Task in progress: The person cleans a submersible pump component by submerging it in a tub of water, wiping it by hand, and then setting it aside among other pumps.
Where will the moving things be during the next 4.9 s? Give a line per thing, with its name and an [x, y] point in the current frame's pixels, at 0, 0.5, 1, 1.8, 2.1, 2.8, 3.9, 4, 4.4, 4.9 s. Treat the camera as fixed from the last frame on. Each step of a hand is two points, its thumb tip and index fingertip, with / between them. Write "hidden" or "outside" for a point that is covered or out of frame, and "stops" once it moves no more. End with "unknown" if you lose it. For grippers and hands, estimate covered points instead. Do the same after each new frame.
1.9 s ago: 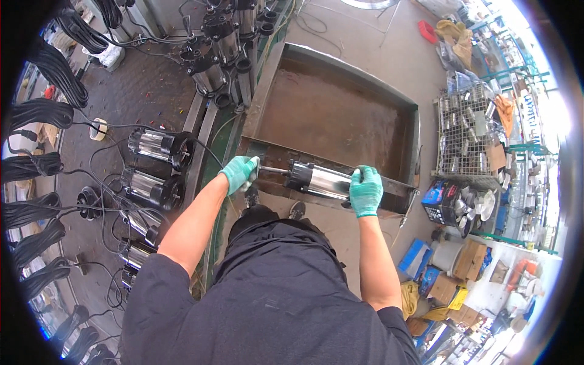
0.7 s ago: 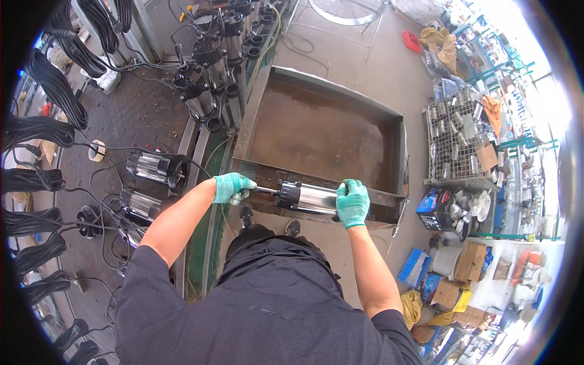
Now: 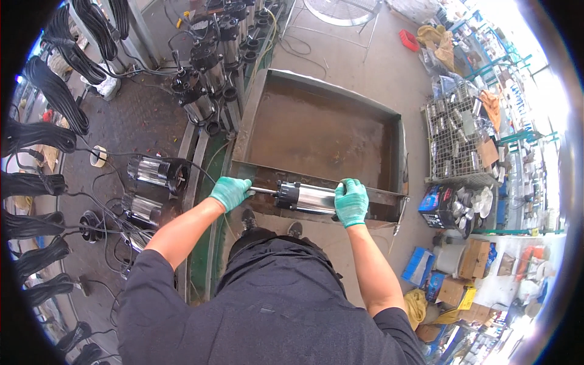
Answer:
metal air nozzle with hose: [401, 214] [401, 214] [401, 214] [401, 214] [401, 214] [401, 214] [401, 214] [398, 208] [389, 206] [255, 214]
left hand: [253, 192]/[245, 187] [252, 191]/[251, 182] [252, 192]/[250, 185] [249, 191]/[246, 192] [250, 192]/[246, 181] [249, 184]/[250, 185] [222, 189]/[214, 168] [220, 189]/[215, 173] [271, 202]/[266, 181] [218, 171]/[229, 180]
right hand: [342, 184]/[343, 183] [337, 186]/[339, 186] [334, 184]/[336, 183] [333, 182]/[336, 182] [334, 183]/[336, 184] [333, 182]/[336, 183] [386, 201]/[392, 201] [394, 218]/[399, 222] [364, 215]/[363, 214] [310, 215]/[313, 204]

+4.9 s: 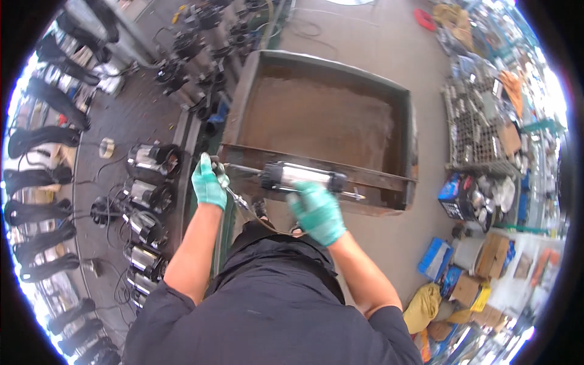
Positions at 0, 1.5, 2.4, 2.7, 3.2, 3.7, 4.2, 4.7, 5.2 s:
steel and black submersible pump: [303, 179] [299, 182] [300, 181] [300, 181] [306, 179] [339, 135] [314, 131] stops
long T-handle socket wrench: [239, 168] [239, 168] [239, 168] [239, 168] [247, 164] [296, 123] [276, 123] stops
metal air nozzle with hose: [233, 194] [211, 192] [405, 200] [408, 194] stops
left hand: [205, 153]/[215, 161] [228, 153]/[231, 163] [218, 176]/[215, 170] [225, 188]/[215, 172] [225, 172]/[219, 167] [272, 143]/[261, 145] [267, 135]/[257, 143] [263, 135]/[254, 143] [259, 134]/[251, 141]
right hand: [293, 197]/[296, 185] [324, 166]/[327, 160] [399, 214]/[403, 215] [402, 202]/[409, 198] [345, 175]/[344, 174] [367, 136]/[371, 133] [339, 131]/[343, 120] [368, 129]/[372, 128] [391, 153]/[394, 159]

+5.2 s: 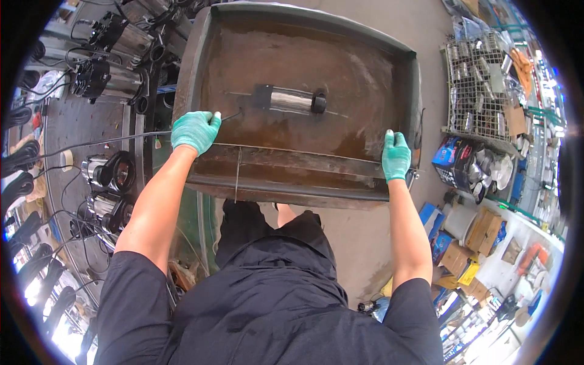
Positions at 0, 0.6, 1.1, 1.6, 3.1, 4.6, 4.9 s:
steel and black submersible pump: [290, 99] [290, 99] [290, 99] [290, 99] [310, 106] [292, 113] [300, 111]
short T-handle metal fitting: [337, 114] [337, 114] [337, 114] [337, 114] [339, 118] [326, 130] [335, 124]
left hand: [218, 114]/[210, 123] [213, 113]/[203, 124] [212, 113]/[203, 122] [209, 112]/[204, 112] [308, 100]/[299, 95] [289, 112]/[280, 106] [289, 103]/[276, 102]

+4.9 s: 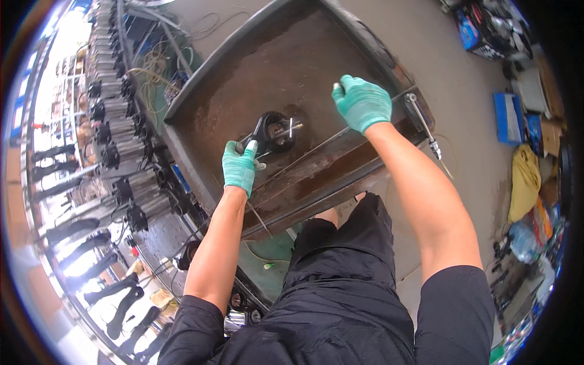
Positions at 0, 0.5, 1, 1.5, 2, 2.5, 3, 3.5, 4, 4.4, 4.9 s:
steel and black submersible pump: [265, 139] [221, 194] [264, 228] [269, 222] stops
long T-handle socket wrench: hidden [185, 228] [226, 251] [236, 230] [246, 222] stops
short T-handle metal fitting: [289, 129] [257, 183] [331, 185] [337, 178] [346, 170] [345, 173] [342, 177] [343, 171] [347, 169] [345, 171] [350, 169]
left hand: [254, 140]/[244, 148] [237, 184]/[224, 201] [311, 199]/[295, 207] [233, 229]/[219, 220] [236, 214]/[244, 219] [239, 217]/[239, 213] [244, 228]/[236, 216] [234, 218]/[234, 213] [236, 214]/[239, 212] [239, 212]/[245, 212] [235, 215]/[240, 212]
right hand: [340, 84]/[348, 86] [278, 160]/[272, 146] [332, 168]/[324, 168] [339, 173]/[344, 173] [353, 175]/[355, 163] [345, 158]/[355, 171] [351, 166]/[346, 163] [352, 177]/[335, 154] [353, 174]/[346, 161] [341, 167]/[351, 171] [350, 163]/[350, 161]

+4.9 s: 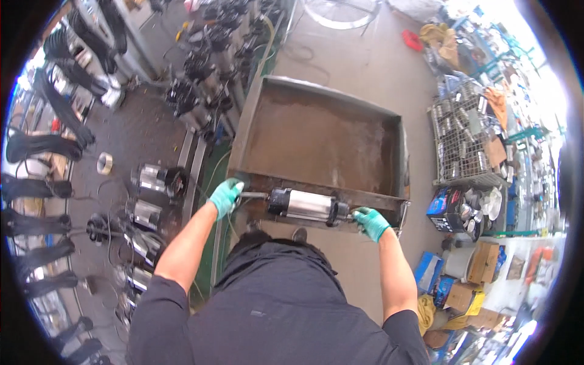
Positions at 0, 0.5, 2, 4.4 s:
steel and black submersible pump: [307, 206] [307, 206] [360, 208] [354, 211]
long T-handle socket wrench: [253, 194] [235, 184] [241, 181] [241, 181]
left hand: [244, 185]/[244, 188] [225, 189]/[218, 184] [333, 206]/[332, 197] [299, 180]/[288, 177]
right hand: [354, 214]/[351, 214] [357, 213]/[354, 208] [379, 217]/[381, 215] [375, 203]/[373, 197]

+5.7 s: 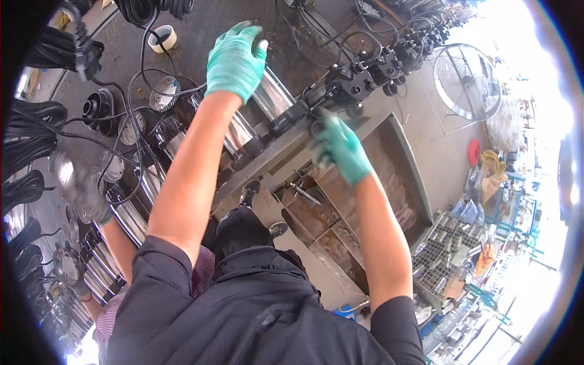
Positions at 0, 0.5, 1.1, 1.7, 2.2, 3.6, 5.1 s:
steel and black submersible pump: [349, 89] [349, 89] [349, 89] [349, 89] [349, 89] [349, 89] [400, 191]
rectangular metal water tub: [358, 201] [360, 195] [361, 196] [379, 186] [395, 168] [398, 157] [424, 159]
left hand: [258, 43]/[253, 33] [345, 199]/[333, 193] [332, 175]/[316, 174] [358, 152]/[339, 150] [380, 131]/[362, 129] [392, 123]/[387, 118] [383, 144]/[372, 152]
right hand: [332, 118]/[317, 121] [380, 255]/[377, 255] [374, 247]/[371, 251] [393, 228]/[389, 233] [414, 207]/[408, 212] [417, 200]/[414, 204] [414, 211]/[417, 202]

